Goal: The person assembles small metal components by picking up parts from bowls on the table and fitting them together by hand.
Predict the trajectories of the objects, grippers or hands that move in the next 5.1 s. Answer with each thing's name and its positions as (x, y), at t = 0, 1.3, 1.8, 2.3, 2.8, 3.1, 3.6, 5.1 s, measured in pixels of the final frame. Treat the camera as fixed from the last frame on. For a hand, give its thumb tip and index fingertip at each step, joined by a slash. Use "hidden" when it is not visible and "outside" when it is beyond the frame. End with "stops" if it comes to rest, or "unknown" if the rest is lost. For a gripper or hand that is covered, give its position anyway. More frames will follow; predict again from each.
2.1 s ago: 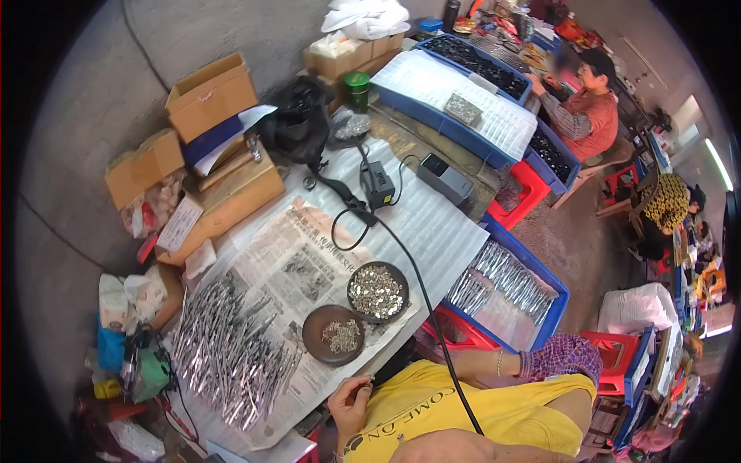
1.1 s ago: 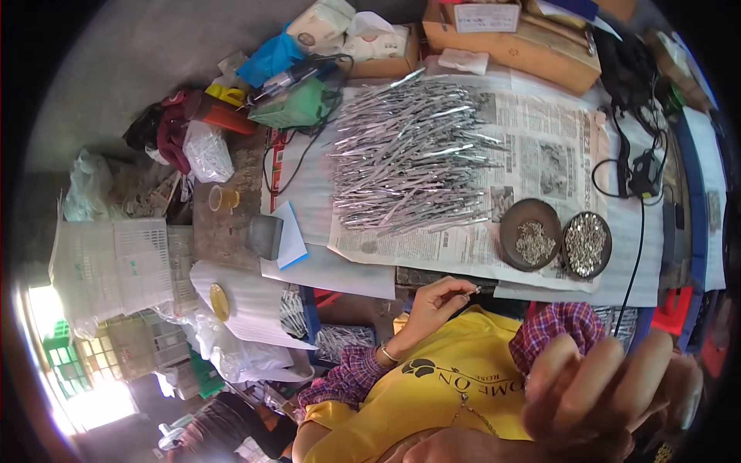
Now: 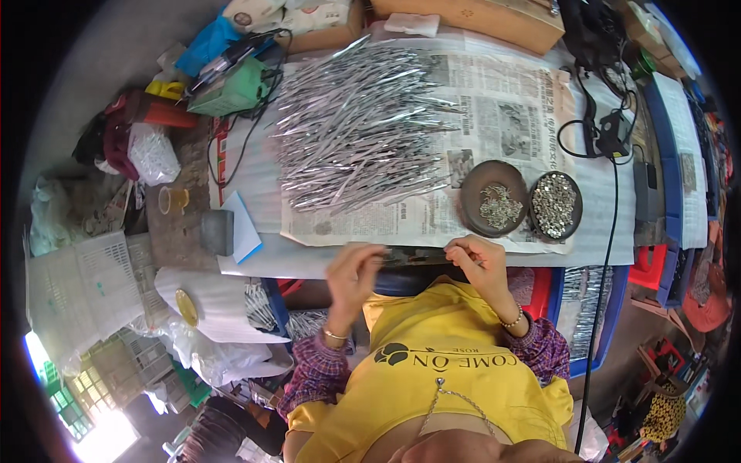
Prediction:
thin silver metal strip: (383, 252) (442, 245) (455, 254) (448, 255) (538, 289) (571, 306) (561, 305) hidden
left hand: (373, 256)/(378, 248) (433, 253)/(434, 239) (444, 260)/(448, 252) (440, 265)/(443, 253) (445, 267)/(450, 254) (443, 266)/(449, 258) (448, 268)/(455, 262) outside/(556, 433)
right hand: (453, 251)/(450, 250) (447, 254)/(447, 246) (465, 261)/(468, 252) (457, 262)/(456, 258) (560, 282)/(554, 277) (583, 308)/(579, 304) (568, 307)/(562, 306) (481, 277)/(476, 274)

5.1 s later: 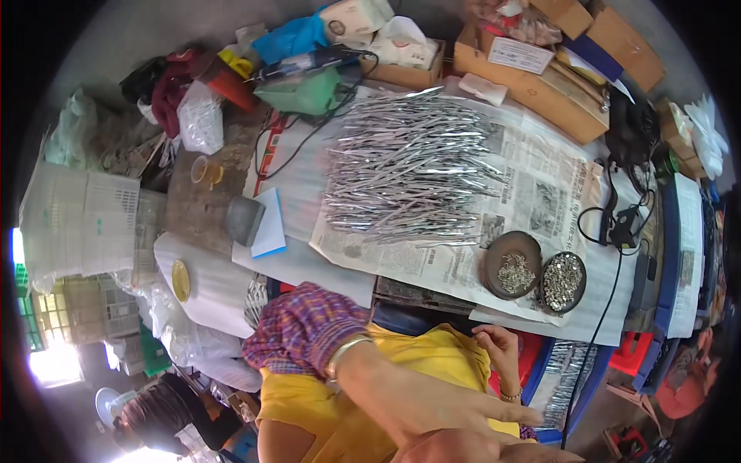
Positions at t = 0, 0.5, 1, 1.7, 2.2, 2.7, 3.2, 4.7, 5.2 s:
thin silver metal strip: hidden hidden hidden (459, 241) (453, 264) (490, 325) (507, 324) (496, 323) (499, 319)
left hand: outside outside/(473, 443) (445, 251)/(456, 239) (445, 249)/(452, 241) (451, 267)/(461, 265) (487, 321)/(495, 317) (505, 283)/(518, 274) (501, 300)/(506, 296) (500, 299)/(507, 296)
right hand: (479, 334)/(475, 331) (476, 335)/(472, 331) (466, 340)/(462, 334) (469, 335)/(465, 331) (469, 345)/(464, 336) (477, 335)/(476, 322) (508, 327)/(498, 317) (502, 323)/(493, 308) (498, 324)/(493, 306)

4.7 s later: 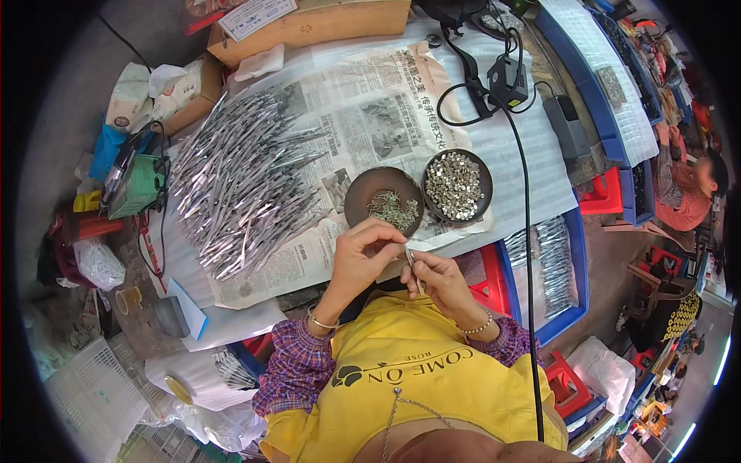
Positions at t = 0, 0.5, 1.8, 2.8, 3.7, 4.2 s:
thin silver metal strip: (412, 267) (409, 265) (389, 261) (359, 257) (340, 259) (348, 255)
left hand: (397, 247)/(399, 240) (394, 247)/(397, 241) (382, 264)/(383, 252) (336, 257)/(335, 247) (339, 263)/(334, 256) (347, 262)/(341, 249)
right hand: (417, 264)/(400, 254) (412, 269)/(398, 254) (402, 280)/(392, 259) (395, 273)/(381, 251) outside (417, 298)/(404, 287)

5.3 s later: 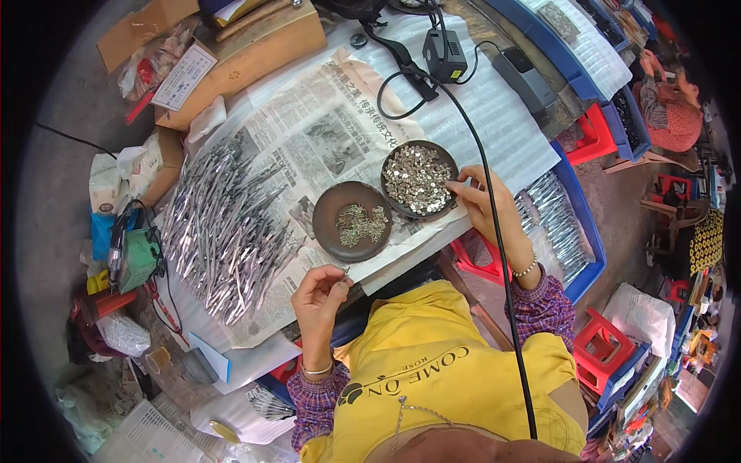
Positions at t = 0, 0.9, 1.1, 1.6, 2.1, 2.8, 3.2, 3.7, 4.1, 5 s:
thin silver metal strip: (344, 273) (339, 273) (346, 272) (363, 274) (373, 270) (377, 275) stops
left hand: (343, 283)/(338, 271) (339, 275)/(333, 265) (347, 275)/(341, 264) (357, 282)/(354, 270) (367, 283)/(367, 268) (376, 282)/(377, 268) stops
right hand: (468, 199)/(456, 188) (450, 207)/(449, 197) (411, 255)/(409, 247) (375, 276)/(374, 264) (380, 274)/(383, 261) (386, 268)/(383, 260) (385, 267)/(382, 266) (387, 261)/(382, 266) (382, 269)/(378, 267) (390, 254)/(391, 244)

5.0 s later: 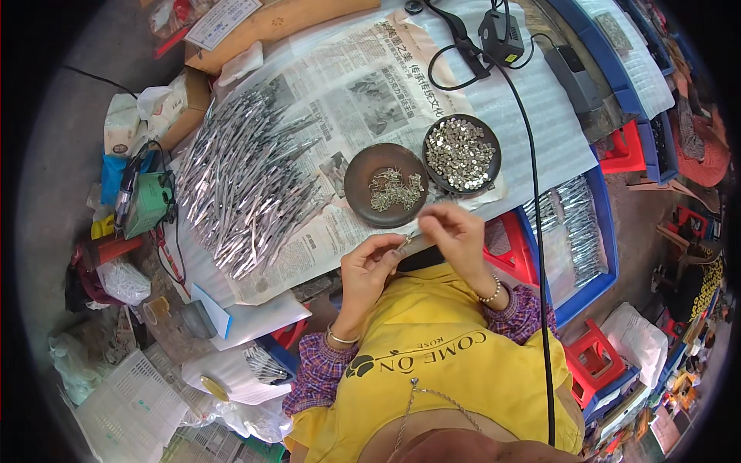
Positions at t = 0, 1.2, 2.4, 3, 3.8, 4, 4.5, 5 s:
thin silver metal strip: (403, 244) (389, 252) (296, 317) (350, 279) (378, 262) (423, 258) (555, 220) (556, 214)
left hand: (399, 252)/(401, 239) (385, 265)/(385, 249) (287, 301)/(281, 304) (339, 283)/(340, 275) (372, 268)/(367, 249) (367, 271)/(372, 263) (374, 274)/(382, 272) (375, 271)/(381, 265)
right hand: (418, 227)/(420, 217) (433, 214)/(424, 206) (408, 228)/(398, 221) (373, 279)/(365, 271) (389, 271)/(383, 261) (440, 248)/(435, 242) (568, 231)/(564, 226) (558, 229)/(559, 220)

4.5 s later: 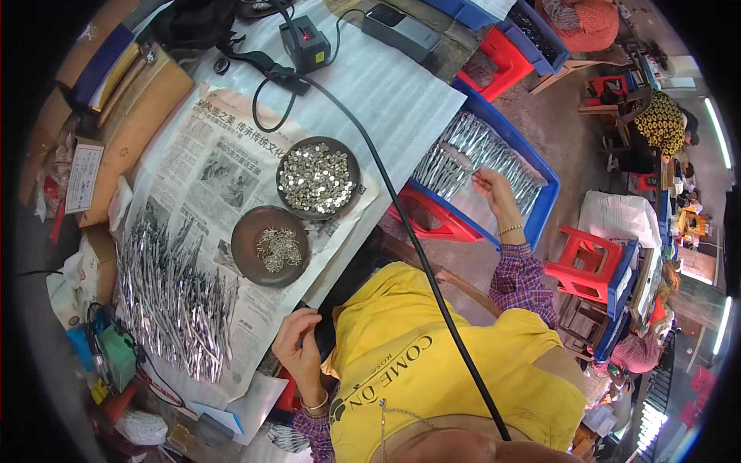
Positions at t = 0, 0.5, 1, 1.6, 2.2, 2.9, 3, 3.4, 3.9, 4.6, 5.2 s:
thin silver metal strip: hidden hidden hidden hidden (217, 343) (301, 302) (312, 299) (335, 274) (333, 259) (328, 276) (313, 274)
left hand: (311, 324)/(315, 319) (311, 320)/(311, 313) (312, 319)/(311, 312) (318, 319)/(315, 310) (218, 342)/(211, 339) (305, 311)/(299, 307) (314, 306)/(309, 303) (276, 277)/(269, 261) (280, 260)/(276, 255) (293, 280)/(287, 273) (302, 282)/(294, 275)
right hand: (483, 171)/(478, 169) (475, 175)/(471, 165) (477, 174)/(473, 164) (470, 181)/(468, 183) (429, 192)/(421, 184) (313, 306)/(298, 296) (318, 301)/(304, 291) (333, 258)/(330, 264) (336, 256)/(322, 264) (329, 272)/(309, 273) (329, 281)/(311, 269)

